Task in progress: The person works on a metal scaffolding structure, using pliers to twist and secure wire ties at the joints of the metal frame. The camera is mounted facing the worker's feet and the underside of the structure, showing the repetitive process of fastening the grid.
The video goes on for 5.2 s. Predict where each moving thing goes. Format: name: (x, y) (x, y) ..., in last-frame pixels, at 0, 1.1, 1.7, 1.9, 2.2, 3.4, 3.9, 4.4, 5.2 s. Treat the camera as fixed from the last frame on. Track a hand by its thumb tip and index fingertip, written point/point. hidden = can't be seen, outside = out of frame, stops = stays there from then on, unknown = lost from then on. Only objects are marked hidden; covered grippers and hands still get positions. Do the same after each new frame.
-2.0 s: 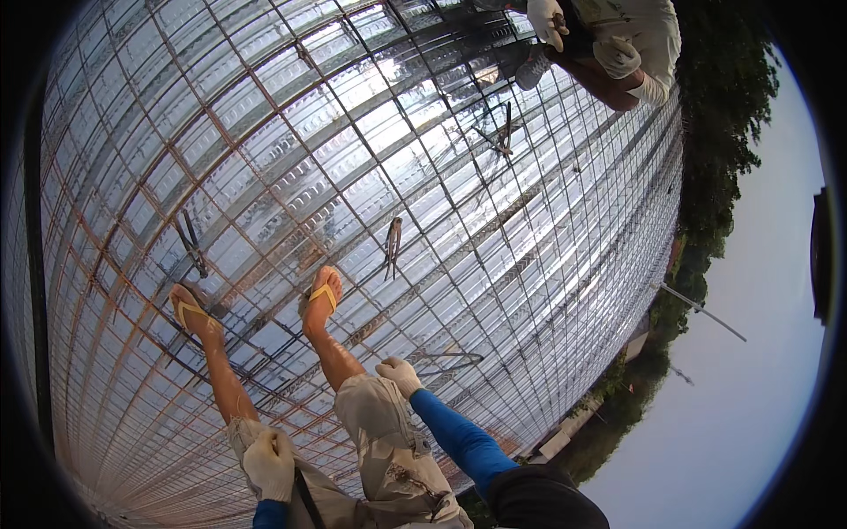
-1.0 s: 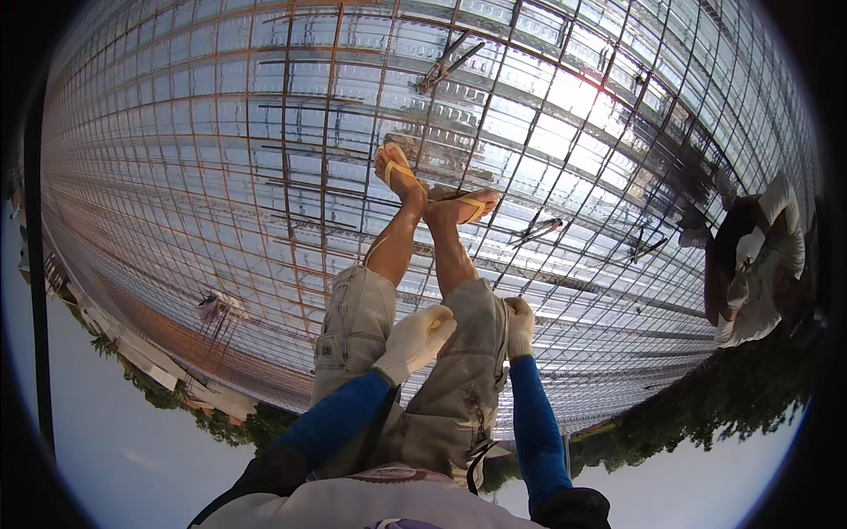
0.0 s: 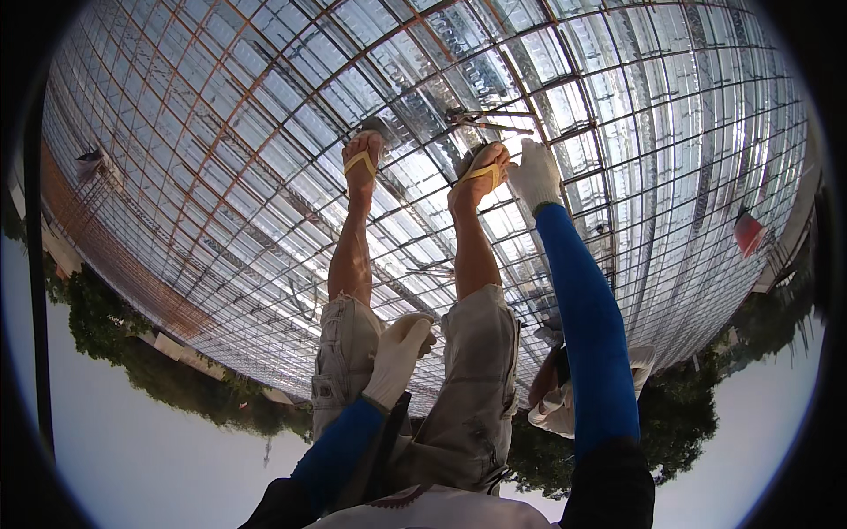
steel tie-wire pliers: (484, 119) (505, 114) (387, 178) (300, 198) (256, 172) (187, 286) (181, 298) (181, 286) (203, 250)
left hand: (424, 323)/(431, 321) (394, 323)/(409, 314) (338, 301)/(355, 292) (287, 307)/(304, 295) (281, 328)/(293, 319) (287, 352)/(292, 350) (225, 347)/(229, 341) (183, 322)/(189, 317) (206, 270)/(211, 267)
right hand: (512, 157)/(524, 147) (524, 119)/(524, 105) (412, 198)/(417, 174) (321, 216)/(320, 188) (276, 194)/(270, 169) (198, 303)/(193, 292) (188, 311)/(186, 299) (185, 295)/(186, 288) (205, 258)/(209, 248)

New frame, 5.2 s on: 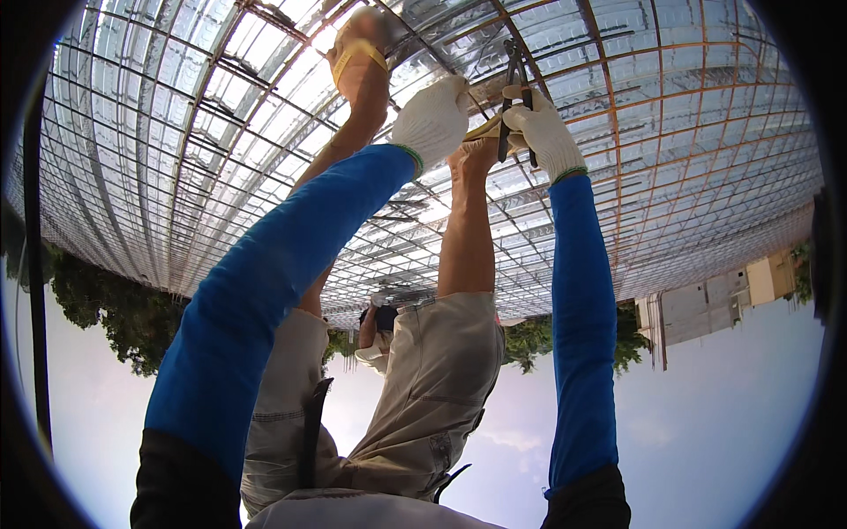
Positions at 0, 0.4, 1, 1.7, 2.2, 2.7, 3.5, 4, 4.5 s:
steel tie-wire pliers: (516, 90) (533, 100) (573, 123) (564, 123) (529, 124) (580, 181) (533, 73) (518, 65) (510, 65)
left hand: (464, 92)/(460, 95) (500, 178)/(500, 181) (543, 232)/(542, 237) (539, 247)/(508, 253) (439, 18)/(404, 46) (507, 94)/(489, 104) (511, 151)/(503, 160) (503, 153)/(486, 165) (494, 160)/(483, 169)
right hand: (509, 114)/(509, 96) (525, 125)/(525, 108) (568, 150)/(574, 135) (551, 166)/(560, 149) (510, 166)/(522, 150) (581, 221)/(592, 200) (563, 126)/(562, 94) (532, 118)/(542, 92) (530, 116)/(535, 91)

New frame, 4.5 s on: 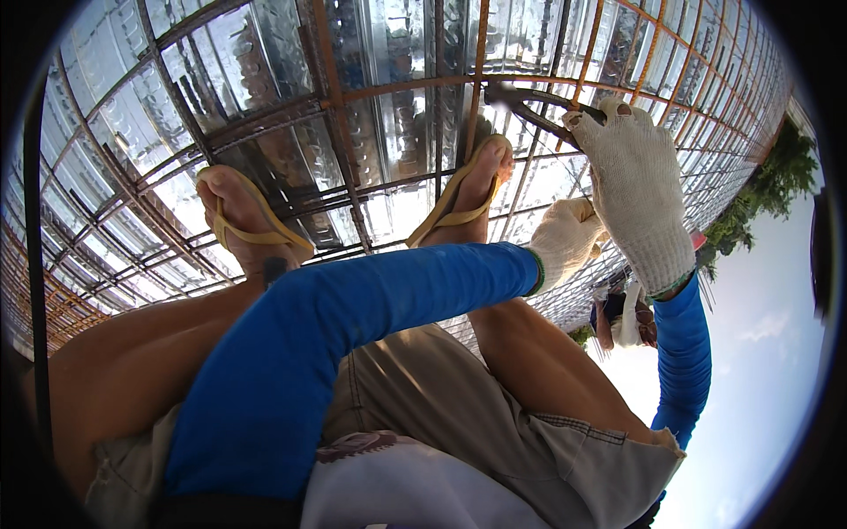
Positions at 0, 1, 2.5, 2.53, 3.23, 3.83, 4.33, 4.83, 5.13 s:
steel tie-wire pliers: (536, 108) (532, 138) (546, 155) (549, 158) (542, 159) (561, 148) (568, 117) (558, 143) (563, 152)
left hand: (606, 215)/(603, 228) (554, 208)/(543, 199) (540, 87)/(559, 100) (540, 88)/(559, 102) (539, 86)/(561, 104) (528, 95)/(558, 103) (526, 94)/(551, 91) (526, 73)/(556, 87) (515, 85)/(541, 102)
right hand: (605, 150)/(585, 116) (551, 193)/(540, 177) (575, 232)/(563, 212) (574, 236)/(564, 209) (556, 214)/(555, 213) (584, 193)/(593, 157) (597, 146)/(597, 125) (590, 207)/(581, 201) (576, 190)/(586, 148)

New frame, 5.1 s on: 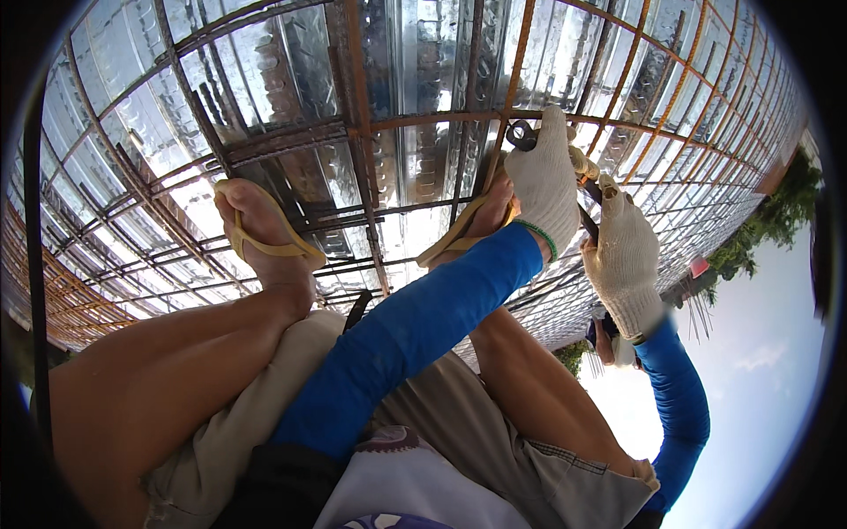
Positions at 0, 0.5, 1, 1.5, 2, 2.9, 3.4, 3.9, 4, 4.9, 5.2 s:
steel tie-wire pliers: (580, 192) (585, 199) (564, 180) (550, 185) (565, 202) (584, 202) (579, 208) (582, 203) (592, 201) (618, 187) (618, 187)
left hand: (542, 122)/(565, 140) (554, 140)/(584, 152) (549, 120)/(568, 146) (539, 120)/(556, 144) (546, 127)/(558, 150) (573, 127)/(587, 145) (614, 131)/(603, 162) (584, 113)/(596, 128) (593, 129)/(604, 140) (598, 217)/(594, 202) (631, 189)/(625, 179)
right hand: (588, 228)/(602, 188) (594, 254)/(595, 244) (575, 230)/(589, 200) (557, 236)/(556, 244) (564, 230)/(572, 219) (568, 255)/(567, 226) (585, 307)/(593, 283) (575, 299)/(573, 280) (605, 298)/(601, 285) (612, 241)/(611, 234) (612, 260)/(617, 250)

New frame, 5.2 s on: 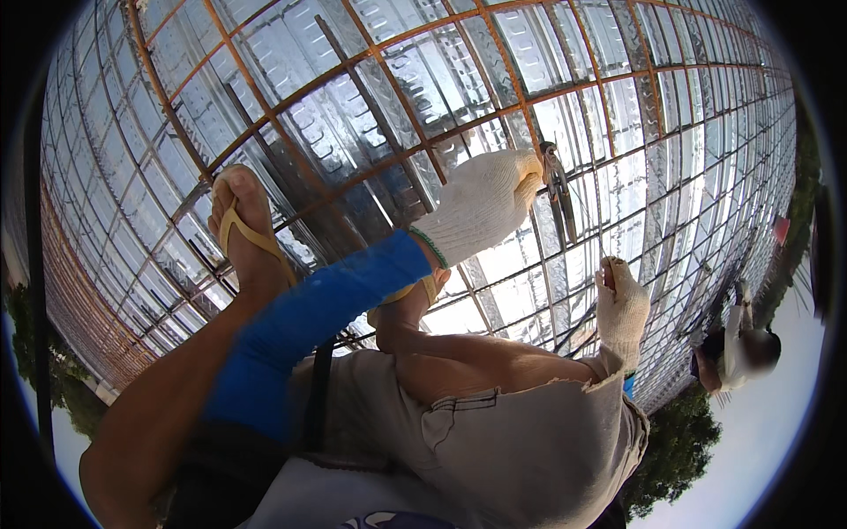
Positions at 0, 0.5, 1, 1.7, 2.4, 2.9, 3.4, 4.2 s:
thin piece of tie wire: (600, 249) (605, 237) (616, 196) (582, 145) (570, 138) (543, 121) (538, 121) (533, 97)
left hand: (540, 182)/(538, 175) (507, 118)/(485, 128) (494, 91)/(487, 76) (507, 90)/(491, 100) (509, 98)/(496, 100) (499, 85)/(493, 80) (514, 93)/(509, 86) (522, 102)/(518, 89)
right hand: (607, 279)/(611, 263) (614, 272)/(617, 260) (628, 238)/(631, 224) (634, 182)/(632, 160) (602, 181)/(603, 162) (578, 170)/(580, 150) (576, 162)/(578, 136) (562, 128)/(564, 102)

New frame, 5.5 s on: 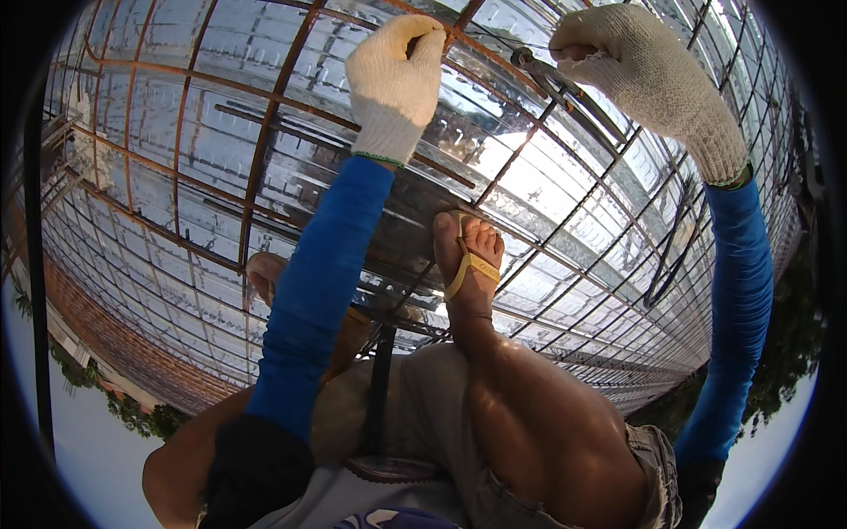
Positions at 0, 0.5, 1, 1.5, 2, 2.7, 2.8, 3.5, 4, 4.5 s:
thin piece of tie wire: (496, 36) (445, 25) (456, 22) (453, 23) (449, 23) (458, 26) (453, 23) hidden hidden (507, 5)
left hand: (441, 35)/(436, 30) (454, 55)/(447, 42) (460, 45)/(453, 31) (448, 37)/(438, 21) (450, 39)/(439, 18) (441, 34)/(433, 9) (438, 35)/(432, 10) (473, 5)/outside (632, 85)/(599, 11) (631, 113)/(608, 42)
right hand: (584, 60)/(572, 31) (522, 34)/(506, 5) (529, 9)/outside (533, 9)/outside (483, 25)/(477, 0) (479, 29)/(477, 6) (474, 34)/(474, 11) (446, 36)/(474, 22) (460, 63)/(488, 32) (558, 108)/(572, 70)

